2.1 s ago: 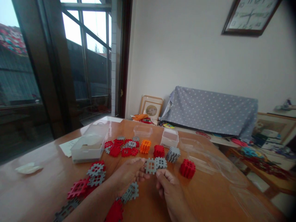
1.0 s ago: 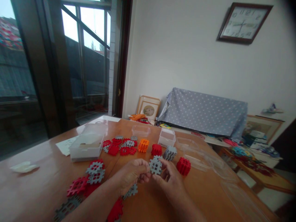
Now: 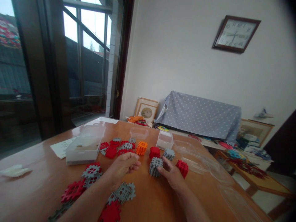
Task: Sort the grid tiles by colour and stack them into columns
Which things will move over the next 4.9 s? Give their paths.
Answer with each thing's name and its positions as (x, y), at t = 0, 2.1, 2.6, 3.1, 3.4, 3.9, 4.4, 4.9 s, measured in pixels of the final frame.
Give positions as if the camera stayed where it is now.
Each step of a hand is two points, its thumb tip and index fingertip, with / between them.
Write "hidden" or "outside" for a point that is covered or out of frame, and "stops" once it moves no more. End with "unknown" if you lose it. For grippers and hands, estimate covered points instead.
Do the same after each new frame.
grey grid tiles: (126, 192) (126, 192) (126, 192) (126, 192) (126, 192) (130, 186) (133, 180) (136, 180)
red grid tile: (111, 213) (111, 213) (111, 213) (111, 213) (111, 213) (110, 218) (121, 197) (128, 194)
grey grid tile: hidden hidden hidden hidden outside outside (126, 207) (128, 198)
left hand: (139, 156)/(138, 161) (153, 152)/(166, 160) (154, 153)/(166, 160) (143, 151)/(146, 154) (123, 147)/(132, 152) (119, 148)/(124, 153) (129, 156)/(129, 161) (135, 173)/(135, 173)

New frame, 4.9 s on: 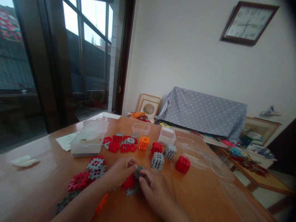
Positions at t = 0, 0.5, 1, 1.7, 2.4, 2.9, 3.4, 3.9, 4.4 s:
grey grid tiles: (139, 173) (139, 173) (140, 176) (143, 166) (143, 165) (144, 167) (162, 154) (160, 155) (159, 156)
left hand: (137, 166)/(137, 167) (134, 175)/(138, 172) (136, 175)/(138, 171) (139, 162)/(140, 162) (139, 163)/(140, 164) (140, 163)/(141, 163) stops
right hand: (142, 180)/(138, 176) (149, 181)/(144, 175) (144, 185)/(141, 175) (151, 165)/(149, 177) (147, 170)/(149, 158) (145, 175)/(148, 160) (163, 157)/(165, 150) (162, 159)/(163, 153) (162, 158)/(164, 152)

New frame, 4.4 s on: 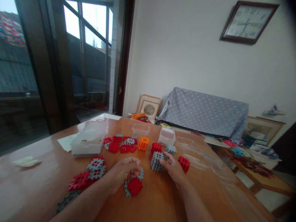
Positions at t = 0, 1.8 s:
left hand: (141, 163)/(140, 165) (151, 137)/(145, 140)
right hand: (161, 159)/(163, 153) (146, 145)/(144, 146)

